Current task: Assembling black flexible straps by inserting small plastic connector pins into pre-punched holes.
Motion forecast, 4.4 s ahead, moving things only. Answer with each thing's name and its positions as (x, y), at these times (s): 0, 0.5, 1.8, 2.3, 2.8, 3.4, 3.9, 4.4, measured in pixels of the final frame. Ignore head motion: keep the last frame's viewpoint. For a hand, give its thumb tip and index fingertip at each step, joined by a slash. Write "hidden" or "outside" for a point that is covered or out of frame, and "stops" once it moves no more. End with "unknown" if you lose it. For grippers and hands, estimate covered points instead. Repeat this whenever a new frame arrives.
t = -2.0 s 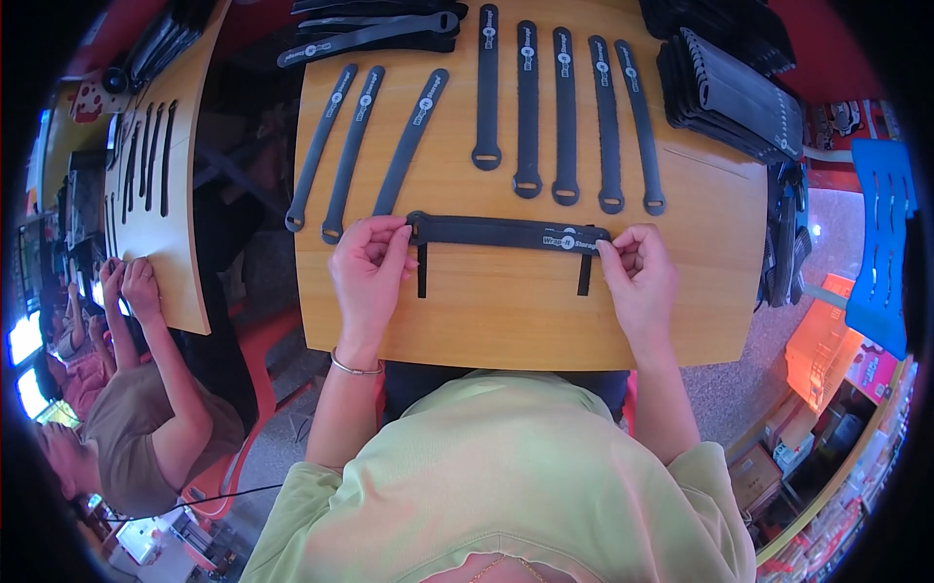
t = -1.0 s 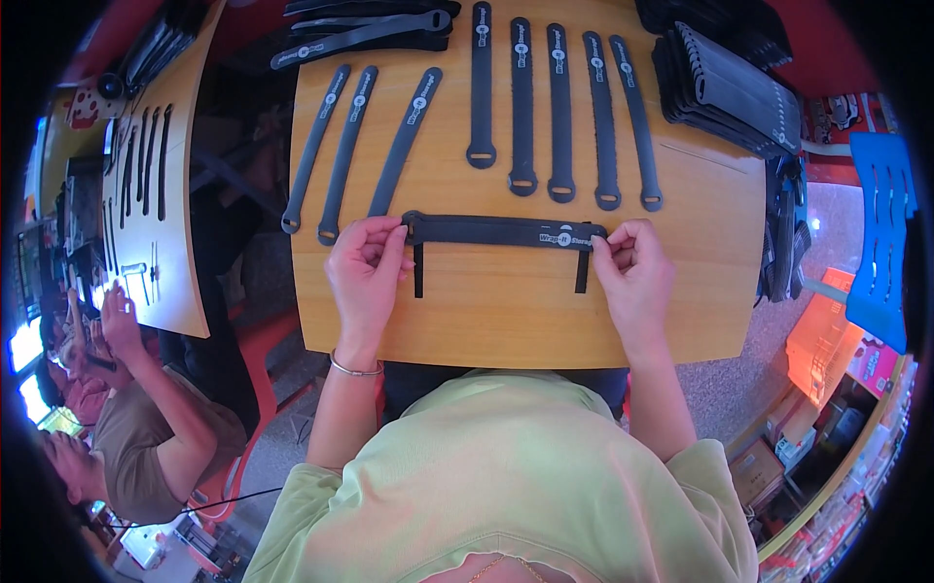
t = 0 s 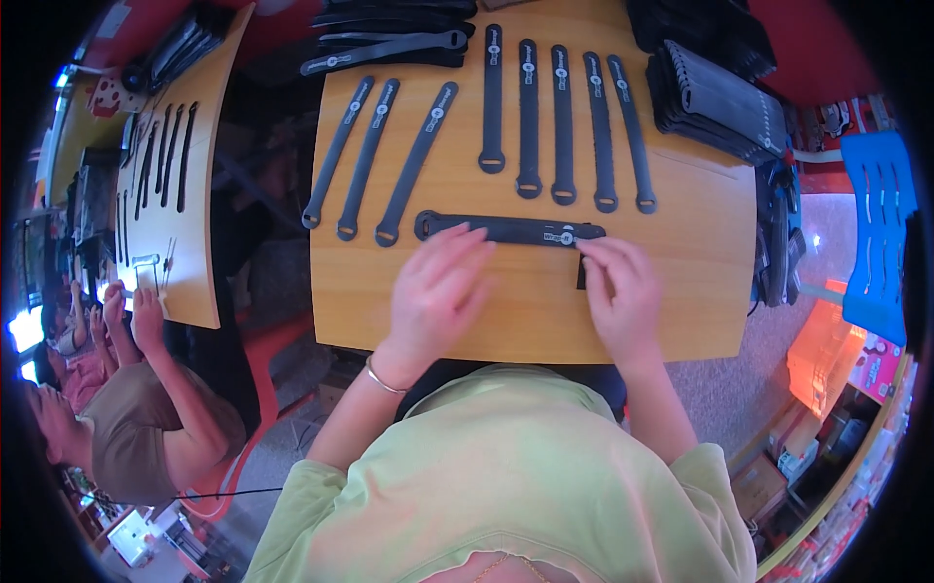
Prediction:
black strap with white logo: (416, 160) (416, 160) (406, 142) (517, 298) (517, 264) (512, 243) stops
left hand: (489, 278)/(493, 242) (530, 295)/(527, 235) (394, 197)/(389, 179) (459, 301)/(466, 286) (430, 266)/(438, 245) (420, 235)/(419, 224) stops
right hand: (593, 259)/(592, 242) (559, 280)/(560, 242) (563, 262)/(560, 247) (579, 289)/(582, 272) (613, 263)/(606, 245) (609, 253)/(614, 239) stops

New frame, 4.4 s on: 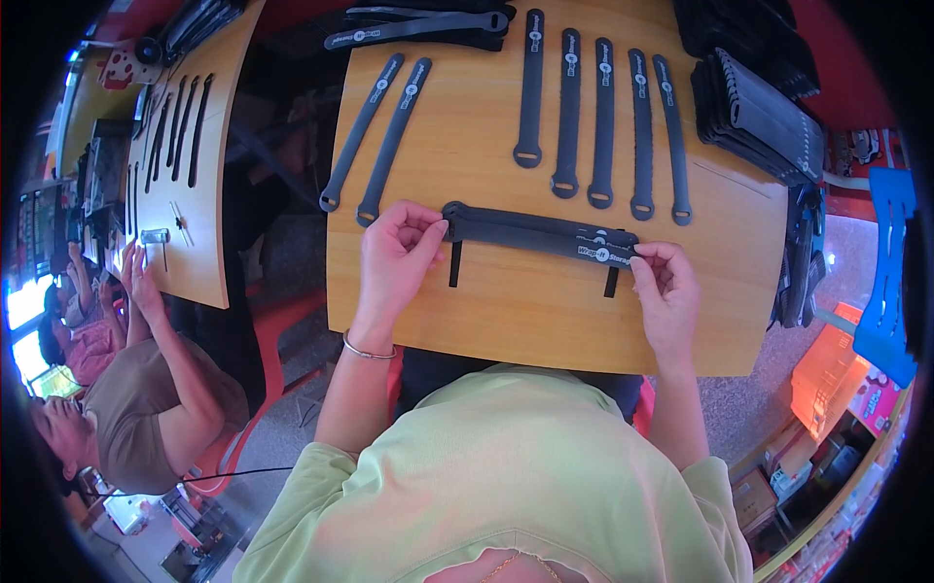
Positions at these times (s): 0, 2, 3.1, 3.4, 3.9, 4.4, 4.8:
black strap with white logo: (393, 140) (393, 140) (393, 140) (393, 140) (393, 140) (393, 136) (444, 154)
right hand: (636, 259)/(642, 247) (632, 253)/(647, 252) (630, 254)/(643, 252) (640, 255)/(653, 245) (523, 311)/(525, 236) (505, 312)/(503, 235) (530, 276)/(576, 176)

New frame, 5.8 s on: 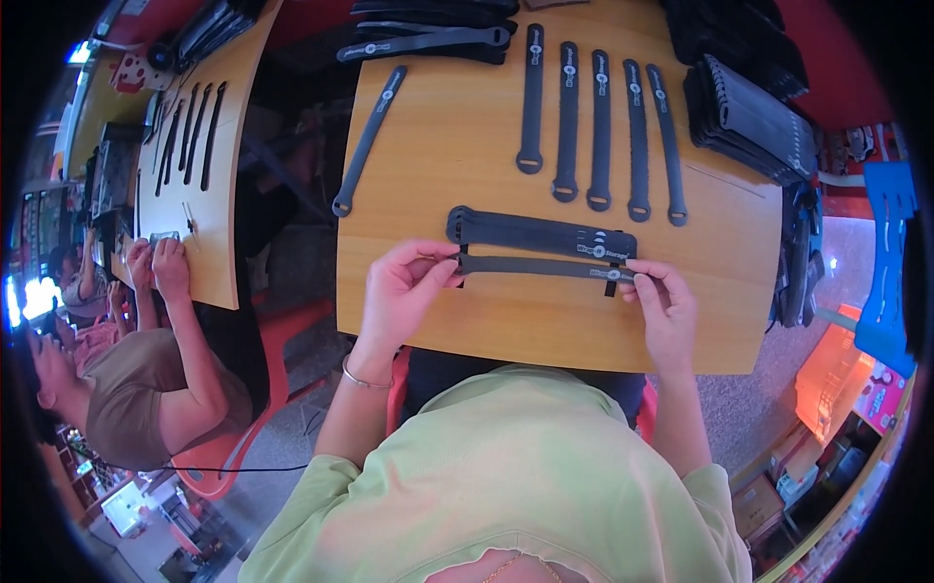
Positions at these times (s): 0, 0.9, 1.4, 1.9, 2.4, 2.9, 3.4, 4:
black strap with white logo: (540, 267) (540, 251) stops
left hand: (455, 262)/(457, 247) (452, 231)/(449, 227) (452, 232)/(449, 228) (453, 234)/(449, 230) (452, 234)/(447, 230) (451, 233)/(447, 229) (450, 234)/(447, 230) (394, 189)/(377, 179)
right hand: (639, 276)/(634, 259) (631, 266)/(638, 255) (629, 265)/(637, 254) (627, 261)/(642, 254) (624, 263)/(641, 262) (625, 260)/(640, 261) (624, 261)/(638, 258) (643, 253)/(656, 248)

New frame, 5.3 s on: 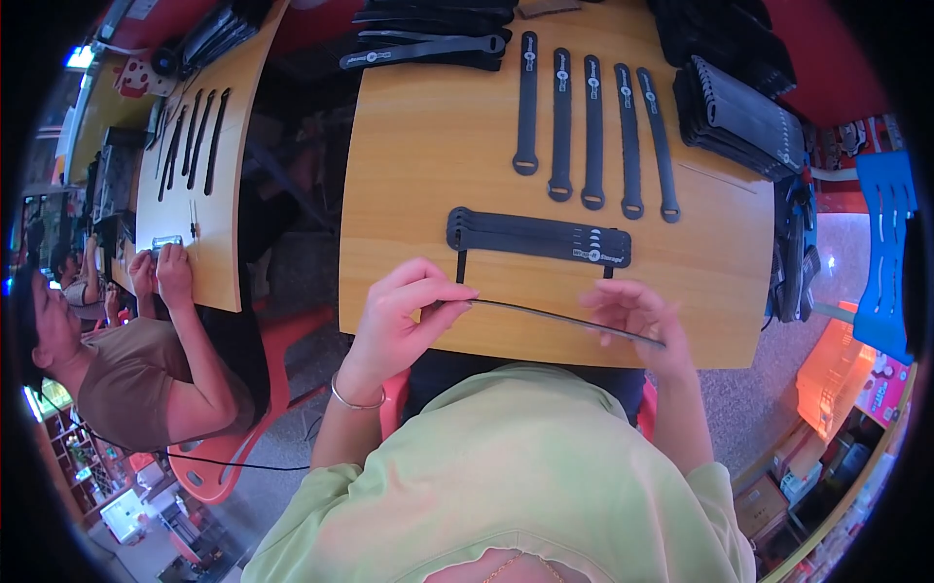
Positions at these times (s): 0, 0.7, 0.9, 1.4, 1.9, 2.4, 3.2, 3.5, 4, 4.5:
black strap with white logo: (552, 315) (539, 256) stops
left hand: (465, 303)/(472, 291) (452, 249)/(453, 239) (451, 243)/(452, 235) stops
right hand: (652, 302)/(607, 282) (639, 271)/(636, 257) (641, 269)/(638, 257) (635, 270)/(639, 261) (634, 269)/(639, 262) (631, 267)/(640, 264) stops

